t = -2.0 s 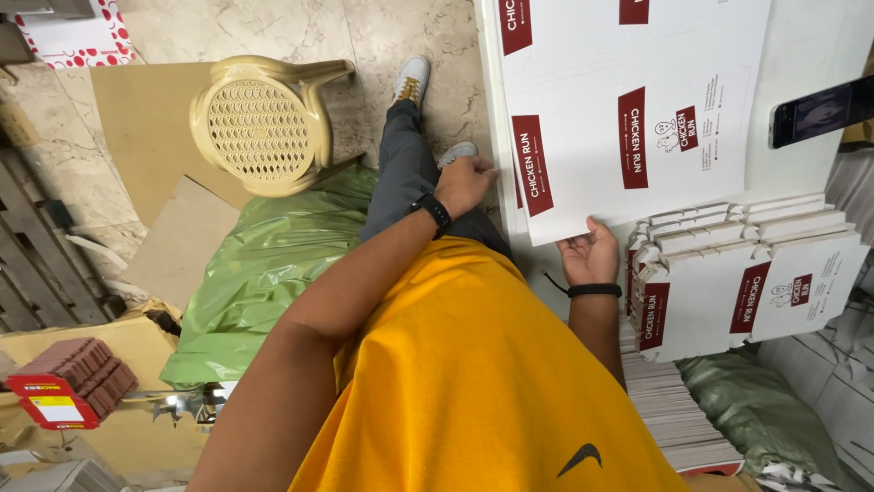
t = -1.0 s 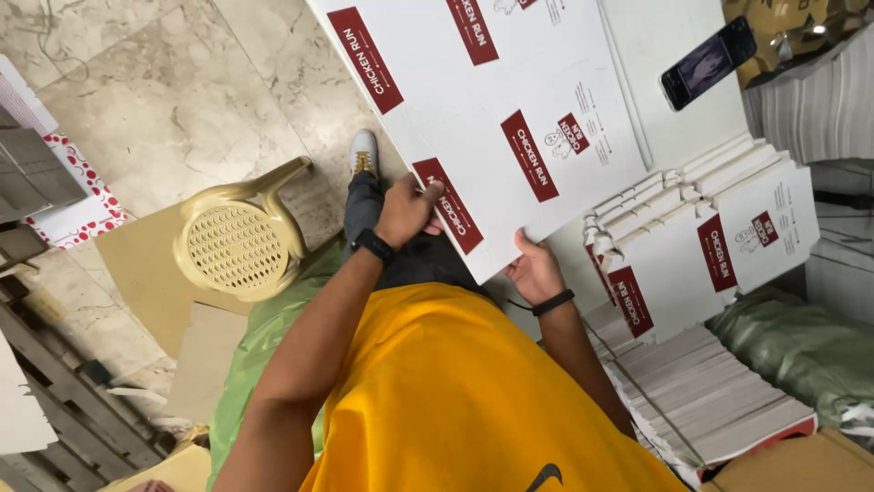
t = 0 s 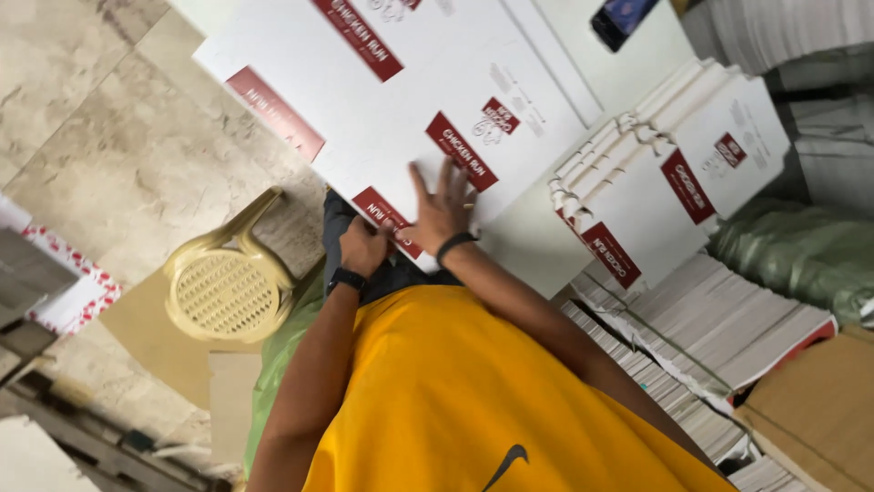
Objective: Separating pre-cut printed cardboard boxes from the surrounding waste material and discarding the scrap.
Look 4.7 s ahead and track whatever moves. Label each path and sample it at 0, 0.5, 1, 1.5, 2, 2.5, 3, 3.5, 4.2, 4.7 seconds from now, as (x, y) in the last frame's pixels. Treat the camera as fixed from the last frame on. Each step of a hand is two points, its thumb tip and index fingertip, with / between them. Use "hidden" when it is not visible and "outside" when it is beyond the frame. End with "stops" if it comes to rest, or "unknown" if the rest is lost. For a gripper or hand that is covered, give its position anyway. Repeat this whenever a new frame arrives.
stack of printed Chicken Run cardboard sheets: (393, 98) (392, 100) (403, 107) (402, 101) (403, 99) (414, 89) (413, 79) (415, 81) (413, 91) (428, 81)
left hand: (388, 219)/(373, 222) (387, 220)/(374, 225) (382, 228)/(377, 230) (383, 229)/(373, 229) (383, 225)/(368, 226) (403, 209)/(397, 206) (529, 113)/(555, 88) (549, 123)/(556, 97) (548, 149)/(554, 63) (552, 152)/(554, 60)
right hand: (402, 233)/(415, 164) (392, 227)/(406, 156) (409, 224)/(405, 153) (405, 223)/(405, 151) (496, 197)/(520, 189) (491, 183)/(509, 188) (496, 219)/(515, 223) (507, 235)/(518, 236) (525, 169)/(530, 176) (541, 158)/(542, 169)

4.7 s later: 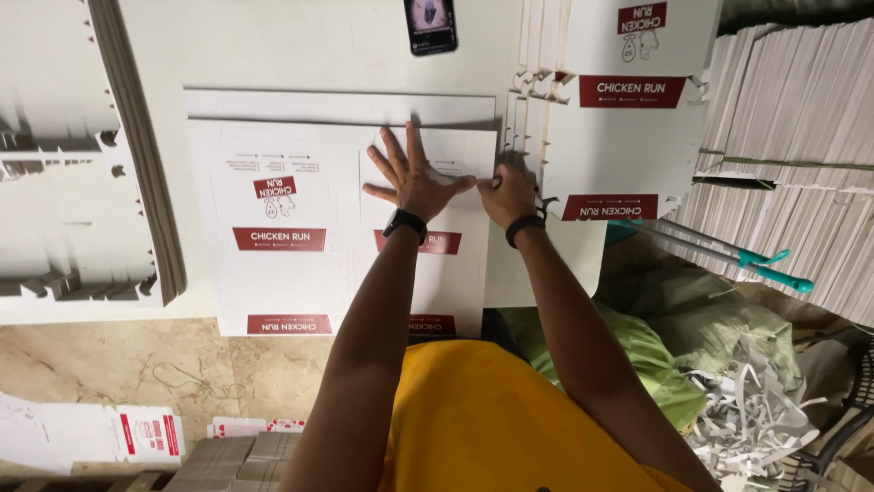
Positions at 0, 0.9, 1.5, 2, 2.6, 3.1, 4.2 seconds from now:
left hand: (476, 184)/(410, 123) (476, 178)/(399, 124) (476, 182)/(396, 123) (470, 182)/(394, 123) (481, 172)/(393, 124) (483, 175)/(394, 127) (467, 200)/(417, 139)
right hand: (479, 183)/(492, 182) (482, 171)/(499, 166) (485, 177)/(503, 158) (484, 184)/(496, 164) (480, 159)/(496, 159) (484, 167)/(492, 167) (470, 180)/(478, 178)

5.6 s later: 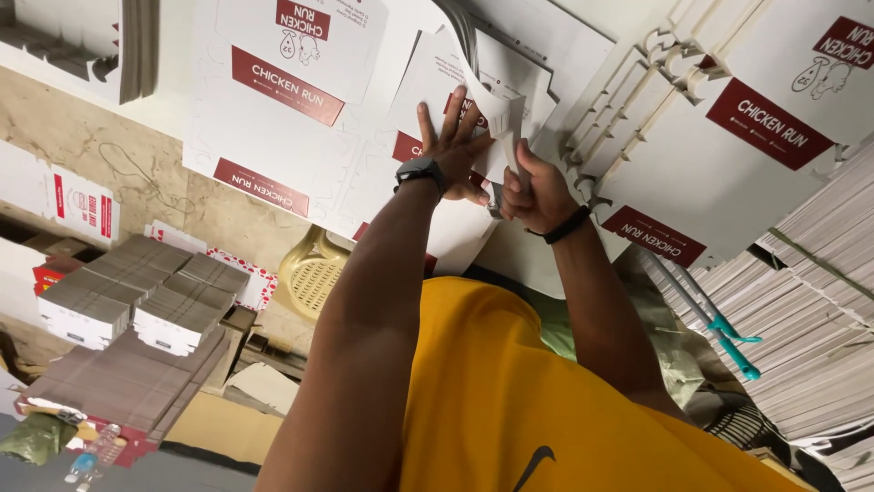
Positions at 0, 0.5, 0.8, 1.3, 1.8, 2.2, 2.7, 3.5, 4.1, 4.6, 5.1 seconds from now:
left hand: (491, 206)/(497, 127) (478, 211)/(512, 111) (479, 215)/(501, 121) (481, 214)/(509, 113) (478, 212)/(498, 119) (441, 241)/(471, 174) (458, 255)/(469, 173) (456, 259)/(474, 178) (458, 258)/(469, 175) (440, 255)/(466, 182) (419, 262)/(455, 194)
right hand: (525, 142)/(516, 189) (550, 157)/(507, 168) (538, 175)/(509, 208) (509, 228)/(477, 267) (528, 204)/(539, 193) (446, 267)/(459, 272) (450, 262)/(457, 263) (440, 260)/(451, 276) (441, 257)/(443, 271) (451, 267)/(443, 264) (452, 265)/(436, 269)

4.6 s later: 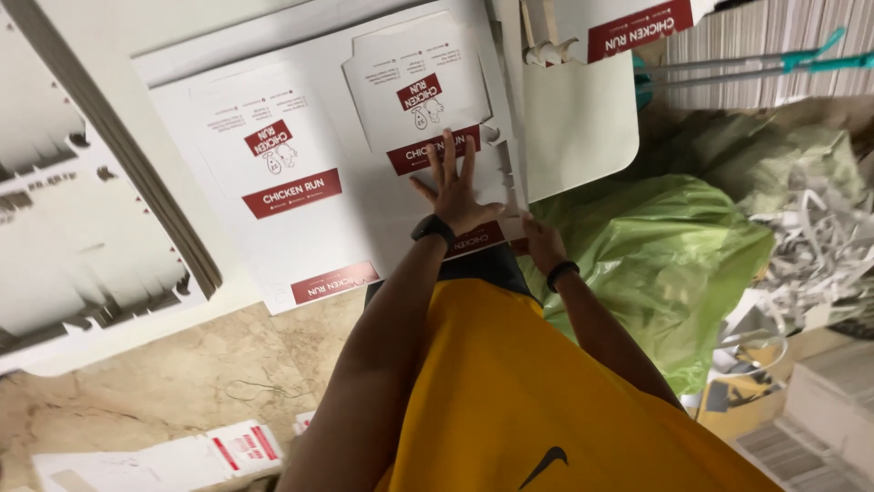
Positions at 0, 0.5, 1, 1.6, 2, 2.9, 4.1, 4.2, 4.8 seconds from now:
left hand: (504, 210)/(471, 138) (495, 236)/(473, 158) (482, 236)/(481, 156) (484, 235)/(475, 158) (500, 233)/(476, 158) (487, 231)/(478, 159) (387, 123)/(376, 86) (354, 80)/(332, 28) (351, 66)/(338, 35)
right hand: (521, 212)/(515, 223) (520, 211)/(513, 234) (531, 220)/(511, 245) (528, 222)/(507, 245) (523, 217)/(509, 244) (526, 220)/(510, 251) (508, 220)/(527, 238) (511, 221)/(526, 226) (506, 201)/(516, 192)

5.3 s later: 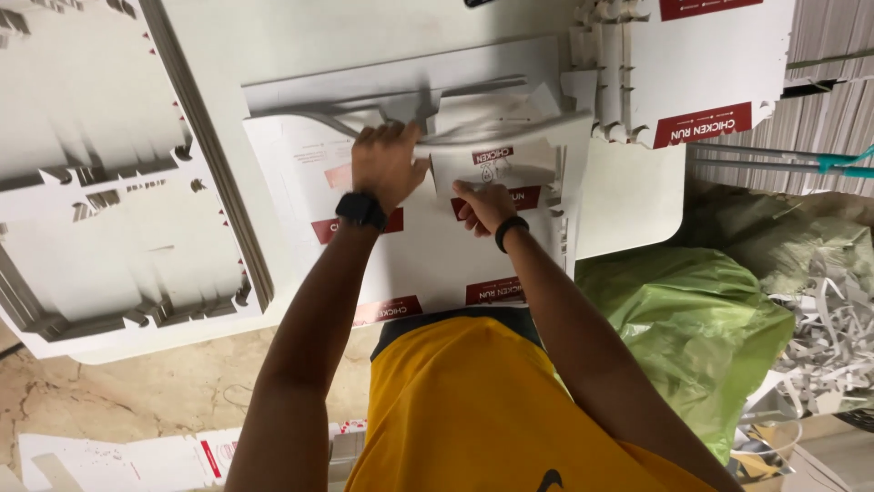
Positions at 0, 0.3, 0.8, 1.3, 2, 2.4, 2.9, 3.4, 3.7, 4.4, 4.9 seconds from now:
stack of printed Chicken Run cardboard sheets: (417, 212) (418, 204) (424, 200) (421, 202) (417, 203) (415, 222) (422, 201) (427, 222) (446, 260) (424, 205) (432, 207)
left hand: (421, 157)/(418, 139) (431, 130)/(424, 102) (430, 126)/(427, 74) (434, 130)/(429, 107) (435, 138)/(433, 130) (431, 206)/(442, 213) (441, 157)/(420, 150) (429, 226)/(430, 238) (478, 257)/(457, 266) (430, 225)/(412, 224) (412, 301)/(415, 302)
right hand: (455, 189)/(462, 216) (448, 207)/(466, 233) (448, 196)/(463, 222) (450, 196)/(463, 224) (446, 191)/(459, 221) (450, 188)/(461, 212) (457, 224)/(475, 241) (449, 229)/(468, 239) (455, 222)/(474, 238) (446, 232)/(467, 244) (463, 281)/(477, 280)

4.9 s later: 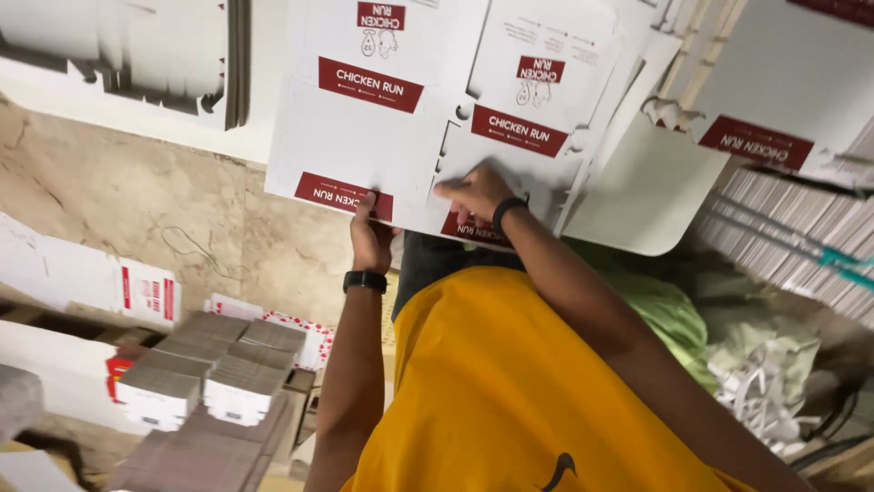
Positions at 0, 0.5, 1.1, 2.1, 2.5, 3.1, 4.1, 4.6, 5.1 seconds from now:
stack of printed Chicken Run cardboard sheets: (444, 98) (447, 112) (439, 106) (435, 110) (435, 108) (434, 106) (434, 114) stops
left hand: (380, 189)/(382, 195) (416, 224)/(397, 217) (449, 214)/(429, 216) (452, 226)/(440, 225) (444, 231)/(438, 234) (452, 224)/(450, 231) (455, 242)/(453, 244) (450, 228)/(446, 233) (440, 232)/(436, 237)
right hand: (440, 189)/(454, 200) (439, 201)/(443, 208) (431, 231)/(462, 237) (424, 224)/(452, 233) stops

